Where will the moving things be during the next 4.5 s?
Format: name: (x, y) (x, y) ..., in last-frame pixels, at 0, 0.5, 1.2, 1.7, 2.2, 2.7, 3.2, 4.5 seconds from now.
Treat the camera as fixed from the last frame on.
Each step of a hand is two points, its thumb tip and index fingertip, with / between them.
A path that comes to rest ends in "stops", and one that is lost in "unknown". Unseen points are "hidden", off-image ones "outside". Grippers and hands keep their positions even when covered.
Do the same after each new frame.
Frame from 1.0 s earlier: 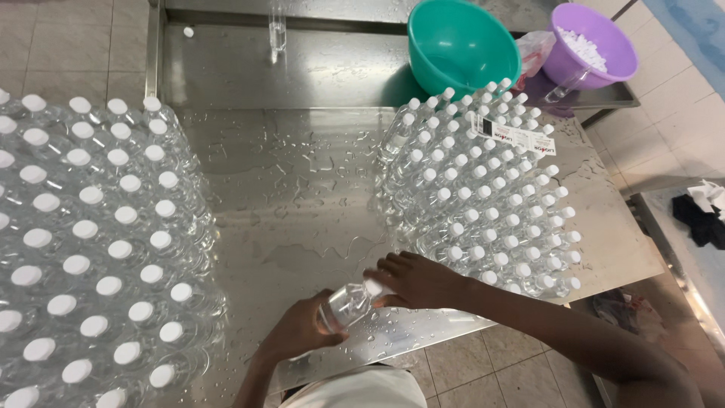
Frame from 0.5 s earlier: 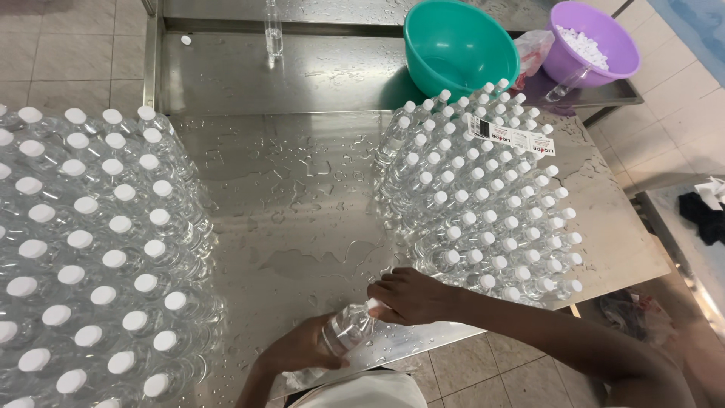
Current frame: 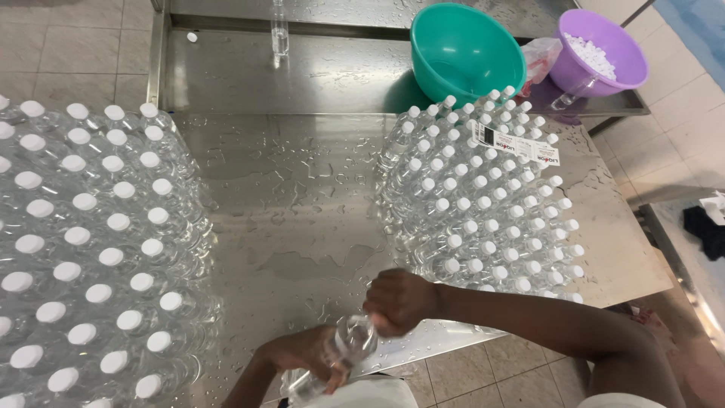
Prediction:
clear plastic bottle with white cap: (338, 354) (319, 302) (204, 283) stops
clear plastic bottle with white cap: (400, 186) (400, 186) (400, 186) (396, 190) (360, 218) (324, 285) (311, 301) (318, 330)
left hand: (336, 383)/(360, 345) (316, 319)/(319, 279) (287, 336)/(255, 316) (293, 334)/(275, 310) (344, 300)/(319, 269) (335, 311)/(322, 286) (323, 317)/(311, 306) (320, 368)/(317, 316)
right hand: (370, 322)/(380, 312) (342, 266)/(353, 280) (176, 275)/(182, 261) (384, 176)/(392, 160) (373, 206)/(376, 189) (353, 254)/(349, 240) (366, 281)/(363, 270) (350, 297)/(370, 304)

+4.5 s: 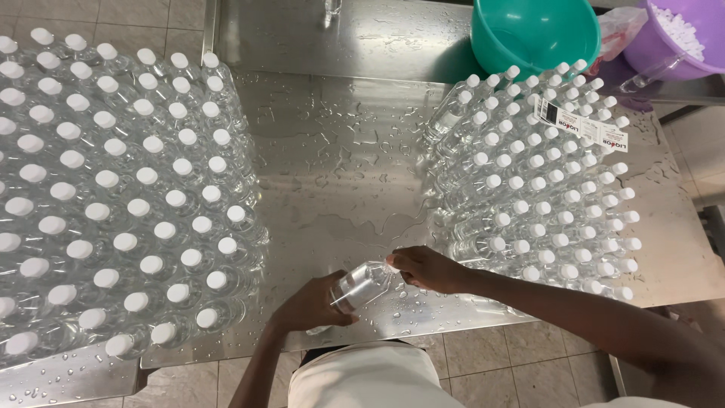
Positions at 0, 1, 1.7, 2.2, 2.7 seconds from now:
clear plastic bottle with white cap: (357, 289) (357, 270) (275, 213) (255, 201) (255, 201)
left hand: (357, 324)/(355, 276) (353, 299)/(344, 265) (330, 269)/(301, 238) (328, 293)/(315, 263) (344, 297)/(335, 271)
right hand: (391, 262)/(411, 271) (382, 236)/(389, 250) (265, 192)/(273, 179) (293, 200)/(281, 198) (388, 261)/(402, 228)

